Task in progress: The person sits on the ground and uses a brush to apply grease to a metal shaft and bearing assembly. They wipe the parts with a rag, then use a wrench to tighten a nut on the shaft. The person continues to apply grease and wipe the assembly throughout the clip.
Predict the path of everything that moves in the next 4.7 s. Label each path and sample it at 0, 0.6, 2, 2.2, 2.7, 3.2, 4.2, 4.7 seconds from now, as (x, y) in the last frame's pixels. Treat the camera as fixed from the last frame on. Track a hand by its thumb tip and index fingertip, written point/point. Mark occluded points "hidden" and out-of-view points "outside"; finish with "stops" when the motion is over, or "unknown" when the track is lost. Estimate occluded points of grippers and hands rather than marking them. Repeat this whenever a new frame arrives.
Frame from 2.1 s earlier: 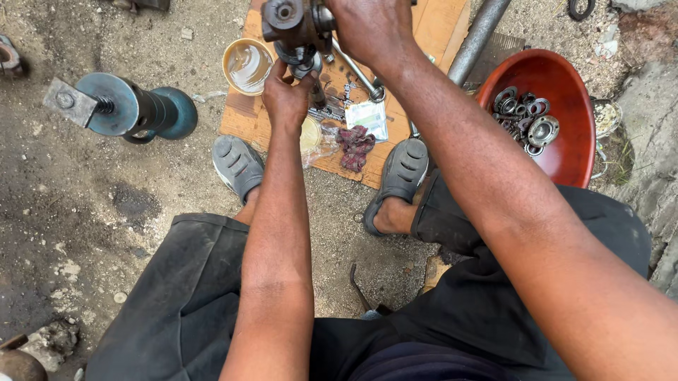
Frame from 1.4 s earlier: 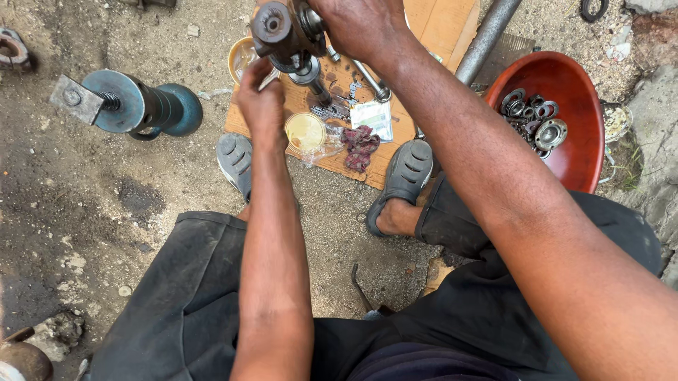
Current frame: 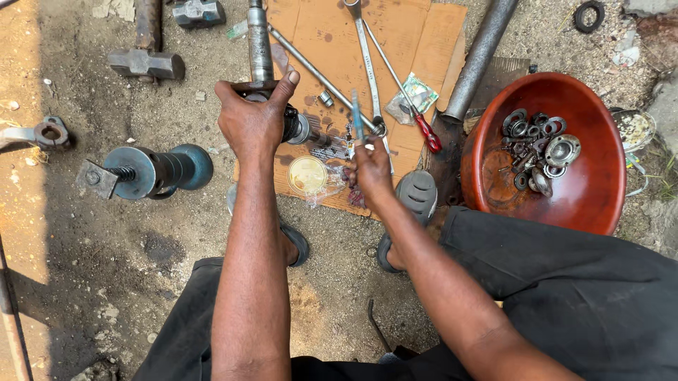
steel spindle with long shaft: (265, 93) (260, 90) (293, 80) stops
silver ring bearing: (300, 128) (298, 132) (317, 128) stops
blue-grey steel chisel: (357, 121) (310, 118) (308, 154) (319, 159) (333, 127) (318, 146) (310, 185) (350, 141)
left hand: (297, 78)/(249, 92) (293, 77)/(247, 96) (334, 80)/(276, 78) (333, 80)/(276, 79) stops
right hand: (356, 143)/(358, 142) (312, 144)/(317, 147) (312, 162)/(327, 153) (329, 168)/(344, 168) (334, 142)/(346, 150) (314, 162)/(328, 156) (316, 193)/(330, 188) (349, 157)/(358, 168)

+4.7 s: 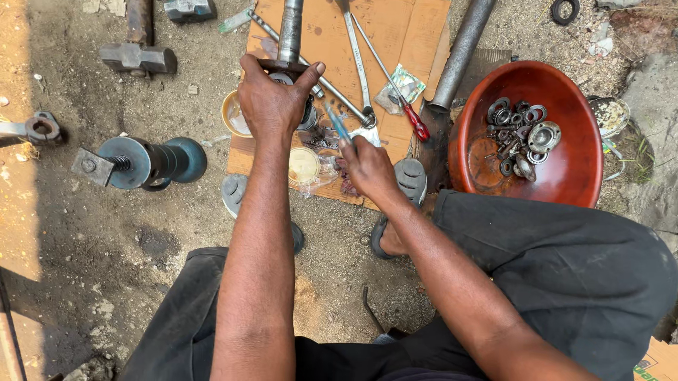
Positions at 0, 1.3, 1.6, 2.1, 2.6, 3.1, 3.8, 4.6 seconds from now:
blue-grey steel chisel: (340, 128) (345, 113) (320, 124) (309, 136) (349, 90) (301, 175) (346, 97) (309, 148)
right hand: (340, 142)/(349, 154) (344, 135)/(343, 143) (320, 139)/(331, 146) (307, 148)/(322, 145) (337, 119)/(338, 126) (305, 186)/(317, 177) (340, 126)/(340, 128) (313, 159)/(327, 156)

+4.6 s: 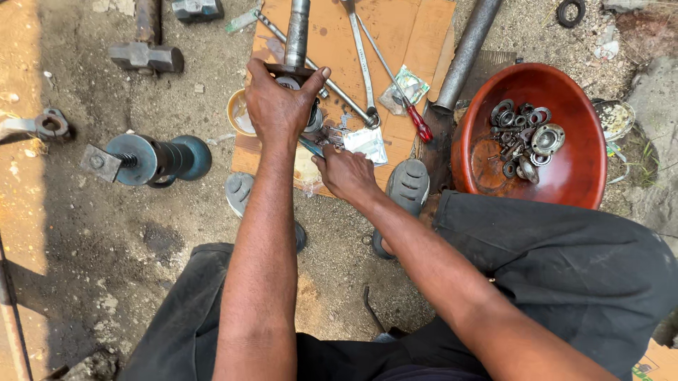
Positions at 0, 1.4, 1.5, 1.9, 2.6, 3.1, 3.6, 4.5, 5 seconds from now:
steel spindle with long shaft: (291, 74) (290, 81) (289, 83) (295, 89) (336, 65) (340, 76) stops
silver ring bearing: (315, 119) (321, 130) (321, 130) (321, 130) (321, 130) (324, 132) (311, 132) outside (278, 375)
blue-grey steel chisel: (312, 147) (370, 159) (364, 159) stops
red checked rag: (354, 169) (354, 169) (354, 169) (354, 169) (354, 169) (354, 169) (349, 176) (455, 226) (418, 254)
left hand: (328, 74)/(274, 73) (312, 98)/(273, 77) (309, 102)/(273, 80) (313, 112)/(270, 76) (313, 74)/(300, 65) (327, 150)/(323, 124) (296, 134)/(308, 128) outside/(314, 317) (241, 289)/(288, 232)
right hand: (316, 158)/(330, 156) (369, 174)/(381, 169) (369, 179)/(378, 168) (305, 158)/(317, 111) (354, 96)/(360, 87) (362, 106)/(371, 89) (350, 187)/(345, 161) (419, 174)/(419, 151) (381, 226)/(375, 190)

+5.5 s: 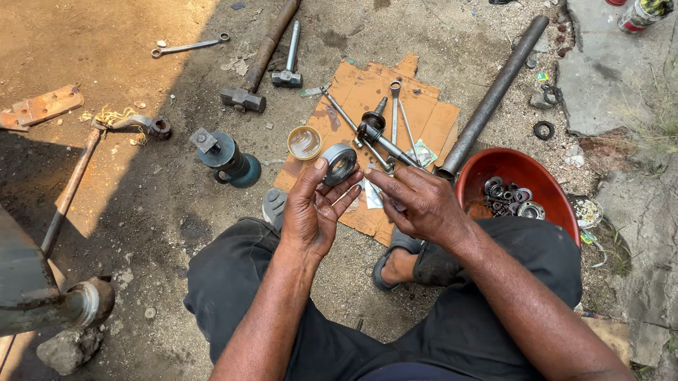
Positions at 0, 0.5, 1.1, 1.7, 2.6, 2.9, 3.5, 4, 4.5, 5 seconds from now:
silver ring bearing: (338, 164) (337, 166) (339, 169) (341, 168) (346, 171) (344, 183) (333, 194) (337, 202) (344, 205) (351, 213)
red checked rag: (394, 201) (386, 215) (376, 231) (362, 240) (388, 263) (399, 261) hidden hidden (389, 228) (387, 282)
left hand: (319, 165)/(338, 160) (325, 168)/(334, 160) (324, 169)/(333, 159) (326, 170)/(335, 154) (335, 181)/(335, 150) (345, 202)/(338, 151) (316, 167)/(341, 176) (322, 170)/(343, 191) (330, 177)/(354, 185) (340, 193)/(356, 187)
right hand: (384, 196)/(369, 171) (375, 184)/(347, 166) (353, 223)/(349, 175) (346, 230)/(343, 170) (373, 231)/(342, 180) (385, 233)/(344, 191) (381, 214)/(350, 188) (384, 187)/(338, 197) (375, 235)/(352, 206) (362, 271)/(353, 215)

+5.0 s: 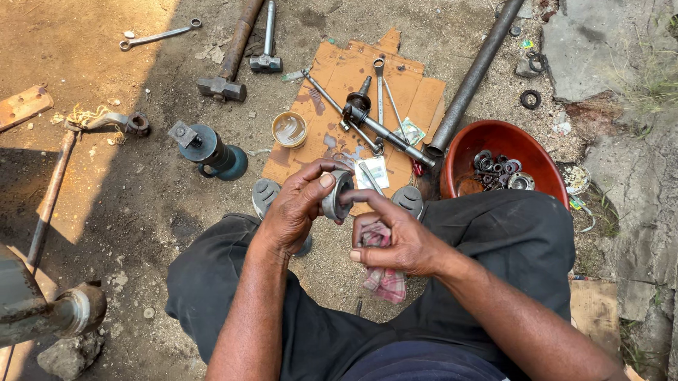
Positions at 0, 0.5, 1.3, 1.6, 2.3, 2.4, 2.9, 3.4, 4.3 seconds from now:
silver ring bearing: (337, 196) (328, 189) (199, 155) (185, 175) (177, 216) (180, 215) (178, 223) (176, 221) (176, 231)
red checked rag: (381, 262) (379, 229) (348, 202) (348, 206) (347, 215) (347, 212) hidden hidden hidden
clear plastic wrap: hidden hidden (314, 183) (314, 187) (335, 205) (333, 203) (327, 206) (352, 227) (343, 242)
left hand: (326, 176)/(343, 169) (317, 177)/(332, 157) (165, 144)/(190, 131) (146, 158)/(184, 149) (169, 194)/(185, 179) (174, 193)/(186, 178) (183, 203)/(197, 195) (174, 188)/(210, 216) (175, 201)/(208, 223)
right hand: (354, 254)/(341, 198) (364, 237)/(341, 194) (325, 188)/(320, 165) (317, 192)/(307, 170) (343, 195)/(341, 177) (345, 198)/(346, 174) (348, 215)/(344, 214) (358, 240)/(362, 230) (329, 199)/(308, 184)

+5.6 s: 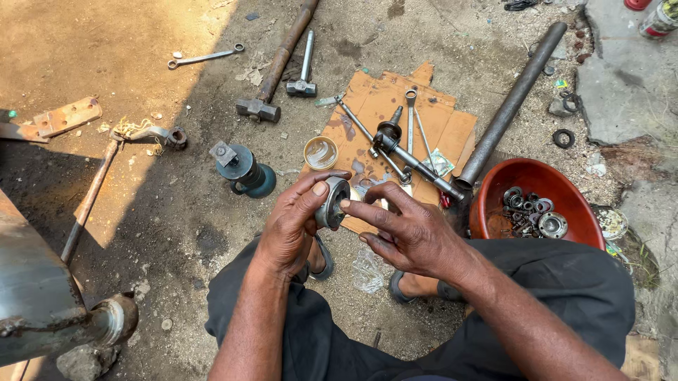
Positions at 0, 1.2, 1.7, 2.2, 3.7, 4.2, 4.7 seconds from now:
silver ring bearing: (334, 203) (349, 201) (354, 199) (341, 188) (356, 190) stops
red checked rag: hidden (435, 326) (452, 331) (477, 204) (527, 178) (509, 166) (504, 168)
left hand: (318, 186)/(340, 176) (347, 195)/(358, 174) (358, 201)/(360, 169) (340, 187)/(338, 161) (359, 190)/(354, 166) stops
right hand: (362, 239)/(342, 205) (401, 291)/(372, 217) (430, 282)/(372, 212) (490, 202)/(484, 185) (536, 153)/(544, 150) (520, 160)/(522, 146) (517, 159)/(520, 155)

